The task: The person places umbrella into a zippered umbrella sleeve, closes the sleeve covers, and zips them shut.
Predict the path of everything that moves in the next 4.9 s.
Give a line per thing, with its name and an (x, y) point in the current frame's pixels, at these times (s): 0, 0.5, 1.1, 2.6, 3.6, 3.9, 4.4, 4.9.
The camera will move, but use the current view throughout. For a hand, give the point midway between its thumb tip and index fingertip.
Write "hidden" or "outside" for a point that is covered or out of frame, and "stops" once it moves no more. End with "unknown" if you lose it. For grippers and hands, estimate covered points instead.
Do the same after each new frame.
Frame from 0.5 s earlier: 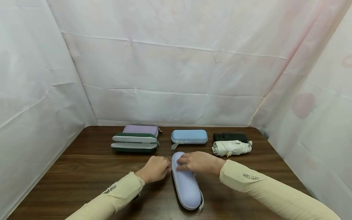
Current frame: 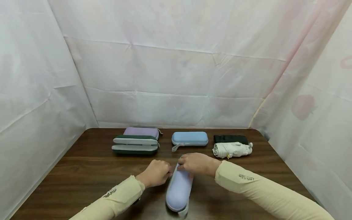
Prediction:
lavender oval umbrella case: (181, 183) (180, 183) (183, 182) (186, 179) (186, 178) (187, 180) (189, 178) (189, 162)
left hand: (168, 177) (164, 180) (160, 180) (158, 191) (167, 195) (163, 182) (167, 179) (168, 165)
right hand: (183, 178) (184, 177) (188, 178) (191, 179) (191, 179) (199, 180) (204, 178) (204, 163)

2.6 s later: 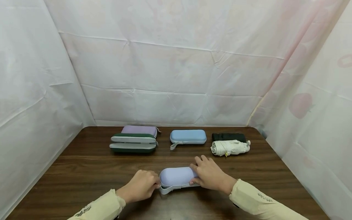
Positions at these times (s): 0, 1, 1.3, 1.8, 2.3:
lavender oval umbrella case: (185, 177) (185, 176) (186, 178) (188, 176) (187, 160)
left hand: (156, 189) (166, 193) (161, 181) (166, 178) (166, 163)
right hand: (190, 177) (190, 177) (197, 178) (203, 176) (202, 161)

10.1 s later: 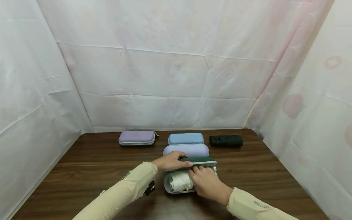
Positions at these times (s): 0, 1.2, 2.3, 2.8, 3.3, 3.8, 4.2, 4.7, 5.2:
left hand: (190, 162) (191, 166) (191, 181) (190, 185) (190, 179) (182, 172) (176, 173) (167, 172) (162, 176)
right hand: (192, 178) (201, 172) (202, 175) (201, 178) (201, 179) (201, 179) (199, 179) (196, 178) (195, 177)

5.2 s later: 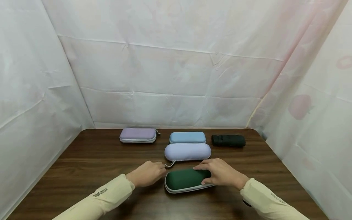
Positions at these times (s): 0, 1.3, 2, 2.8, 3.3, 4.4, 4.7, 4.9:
dark green umbrella case: (190, 181) (191, 183) (191, 189) (187, 193) (187, 188) (190, 183) stops
left hand: (163, 176) (168, 187) (172, 193) (168, 195) (161, 194) (171, 201) (173, 199) (172, 190)
right hand: (197, 178) (193, 185) (183, 186) (188, 185) (195, 184) (197, 185) (196, 185) (200, 183)

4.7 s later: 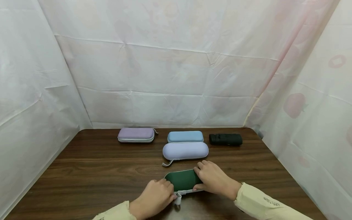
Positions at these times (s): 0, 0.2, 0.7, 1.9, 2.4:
dark green umbrella case: (189, 181) (188, 181) (189, 180) (186, 166) (187, 167)
left hand: (171, 197) (170, 188) (169, 182) (165, 167) (143, 150)
right hand: (194, 182) (197, 181) (202, 180) (198, 167) (213, 156)

